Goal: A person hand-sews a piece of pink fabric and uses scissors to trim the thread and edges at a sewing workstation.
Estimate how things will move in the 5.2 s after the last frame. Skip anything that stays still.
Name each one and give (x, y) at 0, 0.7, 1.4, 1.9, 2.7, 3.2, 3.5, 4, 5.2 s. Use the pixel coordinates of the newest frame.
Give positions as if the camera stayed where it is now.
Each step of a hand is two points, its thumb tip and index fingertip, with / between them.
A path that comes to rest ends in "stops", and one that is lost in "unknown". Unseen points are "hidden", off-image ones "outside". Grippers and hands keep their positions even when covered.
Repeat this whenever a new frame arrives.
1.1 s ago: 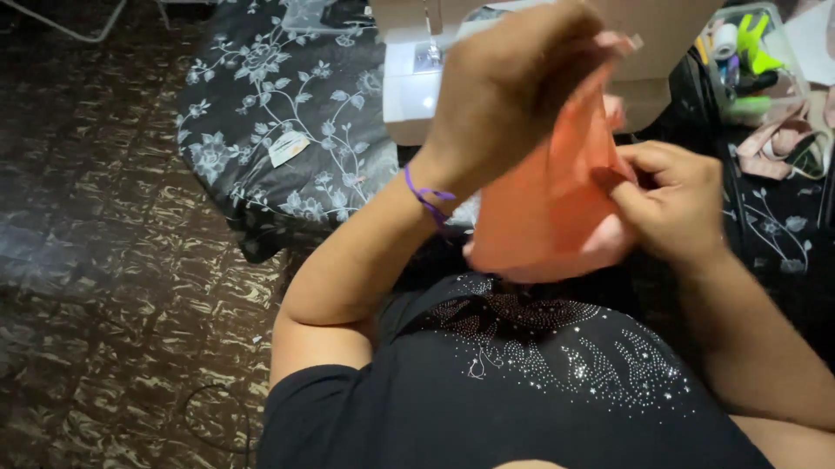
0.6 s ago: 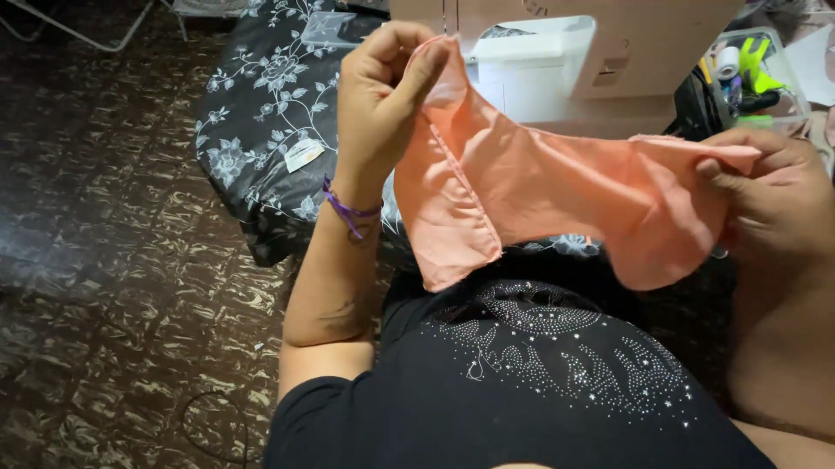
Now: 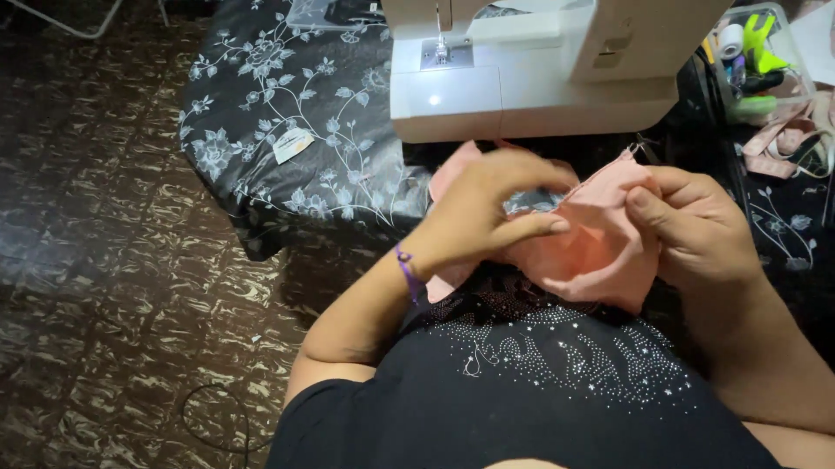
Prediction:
pink fabric piece: (584, 241) (577, 256) (574, 241) (577, 262) (582, 263) (587, 266) (584, 264) (591, 266) (566, 254)
left hand: (564, 222)/(567, 189) (570, 230)/(584, 228) (561, 208)/(571, 214) (586, 236)/(589, 239) (586, 248)/(576, 262) (594, 247)/(556, 262) (601, 257)/(585, 257) (582, 249)/(539, 251) (574, 200)/(581, 205)
right hand: (632, 192)/(615, 196) (595, 216)/(598, 213) unknown

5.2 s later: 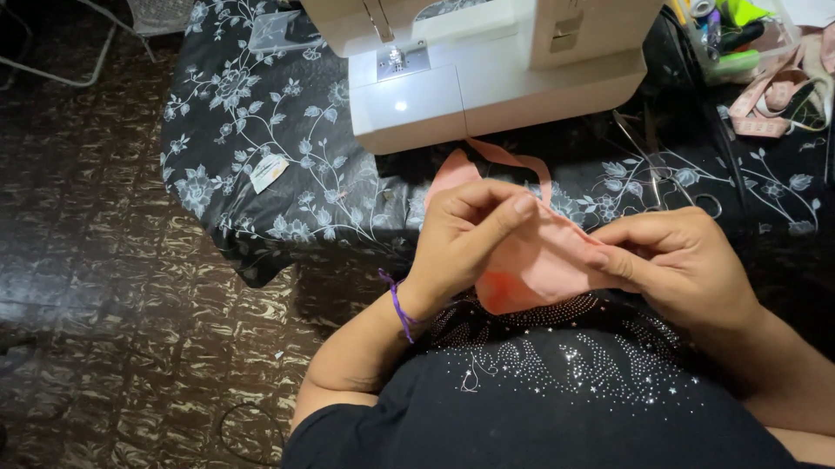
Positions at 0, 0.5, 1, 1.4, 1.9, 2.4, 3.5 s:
pink fabric piece: (535, 258) (513, 237) (490, 229) (489, 235) (499, 238) (518, 247) (288, 93)
left hand: (528, 204)/(540, 207) (445, 151)/(456, 165) (405, 134)/(415, 148) (403, 145)/(412, 161) (412, 178)/(422, 178) (456, 255)/(445, 259) (357, 135)/(306, 111)
right hand: (587, 257)/(578, 254) (601, 248)/(607, 276) (593, 250)/(601, 277) (593, 245)/(601, 274) (626, 210)/(630, 235) (618, 211)/(618, 225) (551, 216)/(530, 200)

